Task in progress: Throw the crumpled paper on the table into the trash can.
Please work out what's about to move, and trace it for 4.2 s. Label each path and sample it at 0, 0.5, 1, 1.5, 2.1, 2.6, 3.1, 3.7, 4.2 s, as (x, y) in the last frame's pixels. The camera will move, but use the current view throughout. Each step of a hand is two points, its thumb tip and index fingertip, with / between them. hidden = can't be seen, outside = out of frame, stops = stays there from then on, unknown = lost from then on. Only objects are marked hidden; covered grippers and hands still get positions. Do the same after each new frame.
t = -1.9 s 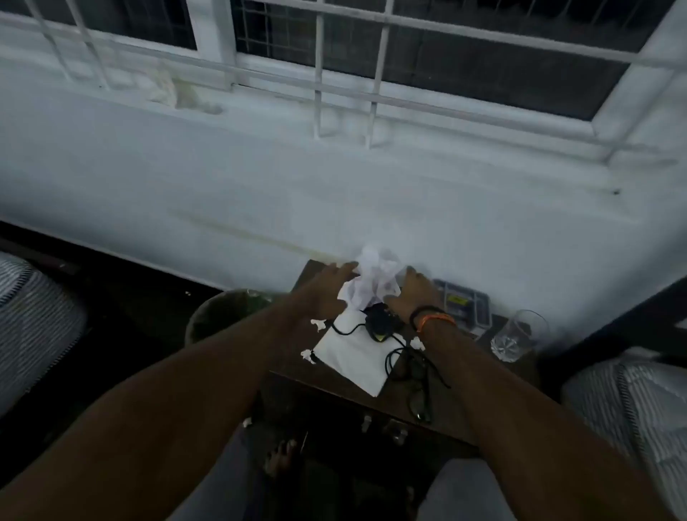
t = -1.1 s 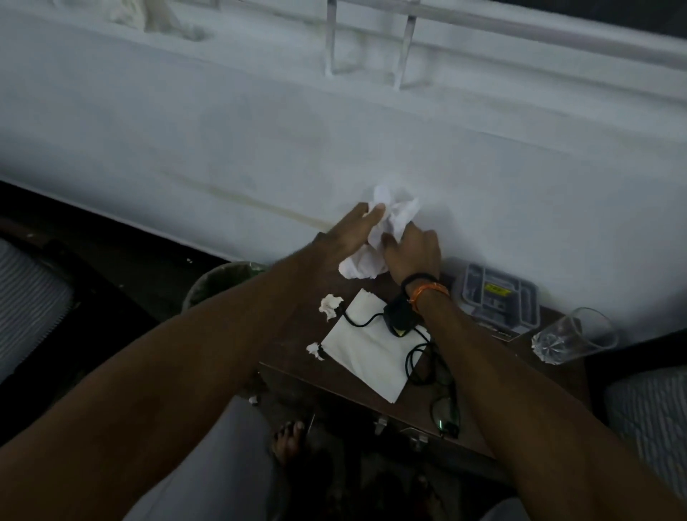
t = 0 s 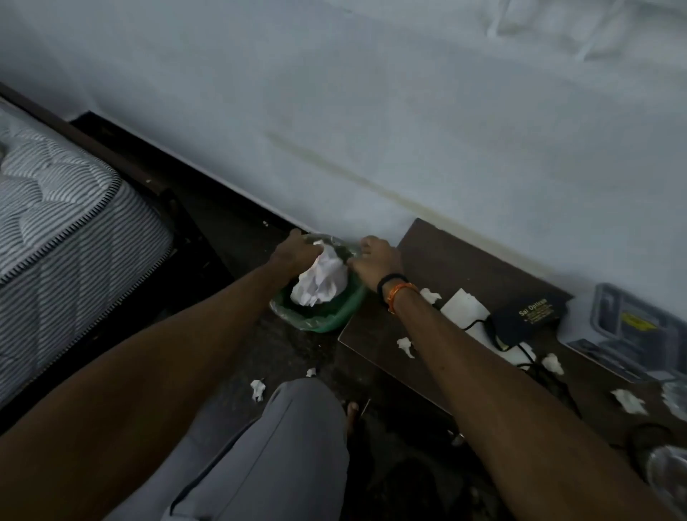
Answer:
large crumpled white paper: (321, 278) (320, 293) stops
small white paper scrap: (430, 295) (430, 295) (422, 300) (400, 324) (412, 325) (415, 303) (406, 290) (325, 266) (304, 266)
small white paper scrap: (405, 346) (405, 346) (405, 346) (408, 349) (414, 334) (418, 321) (405, 303) (326, 279) hidden
small white paper scrap: (553, 364) (553, 364) (553, 364) (554, 367) (640, 391) (613, 402) (605, 361) (364, 290) hidden
left hand: (323, 249)/(306, 244) (406, 305)/(431, 280) (416, 305)/(426, 306) (404, 344)/(401, 333) (413, 330)/(411, 337) (422, 313)/(420, 310) (413, 295)/(408, 286) (331, 272)/(319, 276) (298, 274)/(305, 263)
right hand: (353, 261)/(356, 253) (495, 306)/(482, 298) (598, 366)/(584, 357) (557, 370)/(548, 363) (644, 405)/(632, 387) (634, 408)/(623, 408) (613, 373)/(595, 356) (363, 280)/(364, 280) (330, 276)/(315, 266)

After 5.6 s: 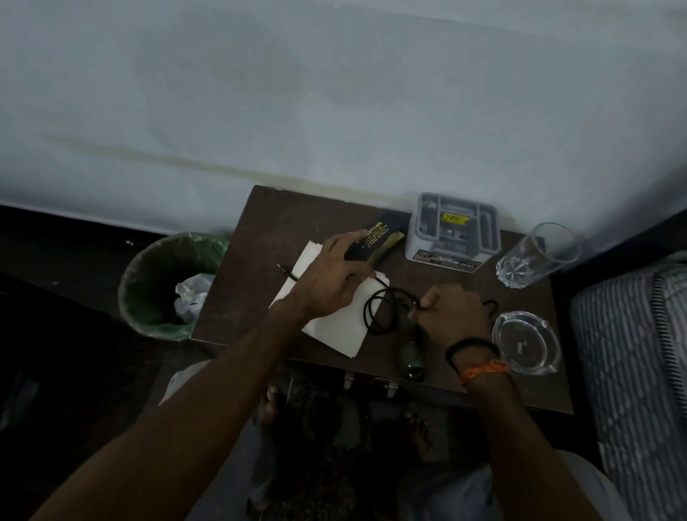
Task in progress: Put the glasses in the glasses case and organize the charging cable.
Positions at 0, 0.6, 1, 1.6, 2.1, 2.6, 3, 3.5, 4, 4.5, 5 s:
black glasses case: (374, 244) (366, 242) (361, 253) (354, 251) (349, 258) (369, 258) (368, 254) (357, 238) (349, 237) (344, 236) (341, 233)
black-framed glasses: (410, 344) (417, 340) (380, 261) (347, 268) (346, 268) hidden hidden hidden hidden hidden hidden
left hand: (362, 275)/(370, 275) (360, 283)/(354, 242) (341, 286)/(348, 234) (337, 290)/(352, 235) (334, 289)/(350, 248) (335, 278)/(351, 253) (342, 276)/(350, 249) (344, 265)/(335, 217) (329, 233)/(330, 229) (323, 238)/(323, 229) (325, 234)/(323, 227)
right hand: (410, 316)/(422, 312) (406, 324)/(423, 311) (395, 267)/(389, 258) (371, 264)/(354, 254) (374, 256)/(362, 240) (399, 267)/(404, 262) (387, 271)/(401, 244) (374, 235)/(377, 239) (367, 232)/(370, 238) (359, 232)/(368, 236) (340, 232)/(343, 243)

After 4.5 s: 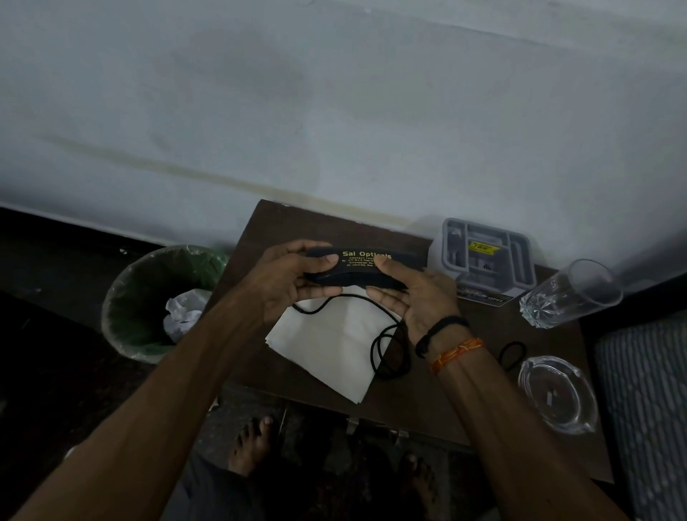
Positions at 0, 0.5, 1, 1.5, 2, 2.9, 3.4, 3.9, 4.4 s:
black glasses case: (363, 266) (359, 264) (349, 264) (303, 234) (294, 232) (290, 257) stops
black charging cable: (390, 348) (390, 348) (390, 348) (390, 348) (390, 348) (390, 348) (388, 342) (410, 320) (462, 260)
left hand: (334, 264)/(334, 253) (336, 259)/(334, 250) (333, 260)/(330, 254) (287, 238)/(275, 230) (268, 241)/(249, 233) (324, 299)/(319, 277) (333, 299)/(324, 288) (357, 237)/(351, 253) (335, 210)/(338, 230)
right hand: (376, 260)/(382, 263) (354, 259)/(355, 270) (349, 261)/(350, 270) (364, 249)/(362, 263) (386, 272)/(385, 274) (431, 327)/(422, 323) (403, 312)/(395, 306) (411, 277)/(409, 289) (468, 261)/(462, 233)

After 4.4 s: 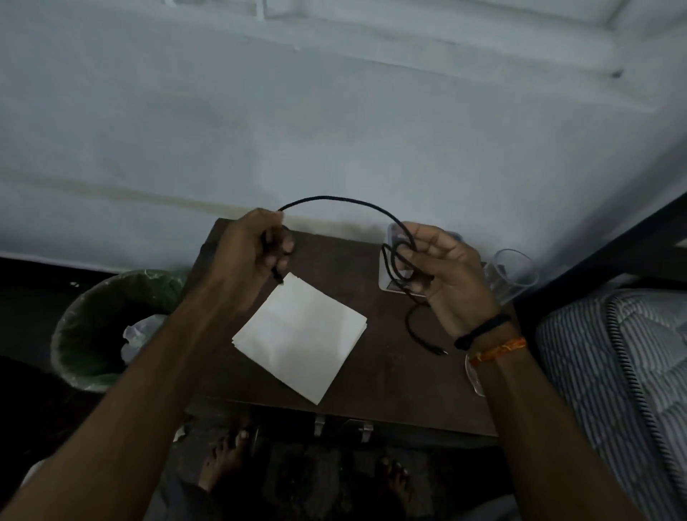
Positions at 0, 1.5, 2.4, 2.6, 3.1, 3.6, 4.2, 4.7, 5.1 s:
black charging cable: (395, 252) (373, 238) (362, 238) (361, 264) (356, 290) (406, 266) (346, 220) (370, 221) (332, 236)
left hand: (283, 217)/(286, 234) (351, 230)/(352, 251) (263, 188)/(288, 197) (334, 242)/(357, 231) (333, 200)/(348, 215) (318, 241)/(323, 261) (331, 215)/(356, 232) (354, 257)/(368, 278) (343, 226)/(365, 214)
right hand: (401, 253)/(395, 230) (357, 267)/(356, 253) (393, 250)/(383, 258) (380, 260)/(373, 256) (374, 237)/(360, 235) (446, 216)/(429, 216) (380, 237)/(366, 197) (395, 217)/(388, 209) (344, 266)/(339, 281)

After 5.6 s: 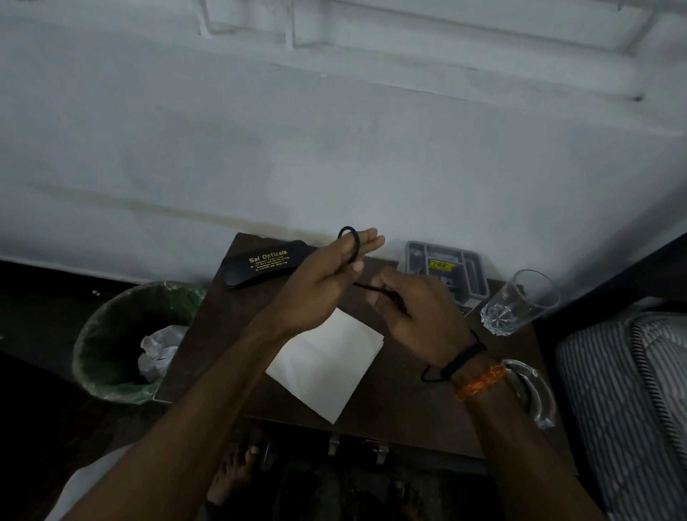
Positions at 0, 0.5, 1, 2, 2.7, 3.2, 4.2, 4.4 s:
black charging cable: (353, 258) (376, 267) (378, 262) (408, 278) (411, 267) (414, 270) (369, 256) (385, 264)
left hand: (357, 264)/(371, 233) (371, 269)/(393, 289) (382, 248)/(409, 248) (410, 286)/(411, 293) (399, 259)/(407, 286) (393, 240)/(408, 252) (371, 247)/(389, 250) (391, 264)/(398, 276)
right hand: (371, 290)/(371, 297) (410, 246)/(400, 248) (412, 256)/(399, 254) (423, 291)/(417, 292) (483, 256)/(460, 245) (427, 278)/(409, 249) (384, 300)/(387, 323) (389, 291)/(387, 305)

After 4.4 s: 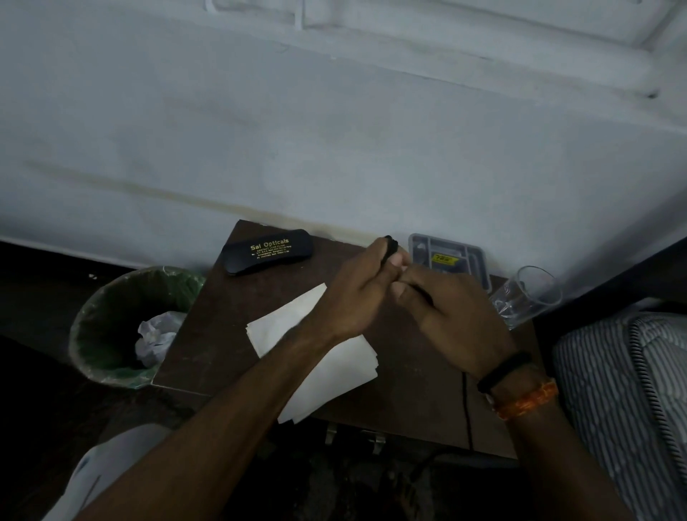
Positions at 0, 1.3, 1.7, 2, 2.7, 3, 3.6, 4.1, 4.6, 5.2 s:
black charging cable: (391, 255) (391, 268) (412, 277) (391, 266) (387, 289) (397, 299) (396, 300) (393, 300) (396, 304) (394, 293)
left hand: (396, 254)/(403, 268) (391, 268)/(404, 281) (406, 263)/(428, 286) (385, 246)/(408, 260) (389, 285)/(397, 301) (395, 282)/(409, 313) (397, 271)/(399, 279) (391, 288)/(395, 283) (395, 291)/(398, 288) (388, 282)/(394, 278)
right hand: (394, 282)/(392, 296) (419, 265)/(419, 284) (428, 262)/(425, 279) (392, 303)/(390, 324) (397, 299)/(395, 297) (408, 288)/(408, 288) (410, 277)/(414, 281) (417, 278)/(421, 286) (429, 290)/(421, 290) (417, 281)/(412, 274)

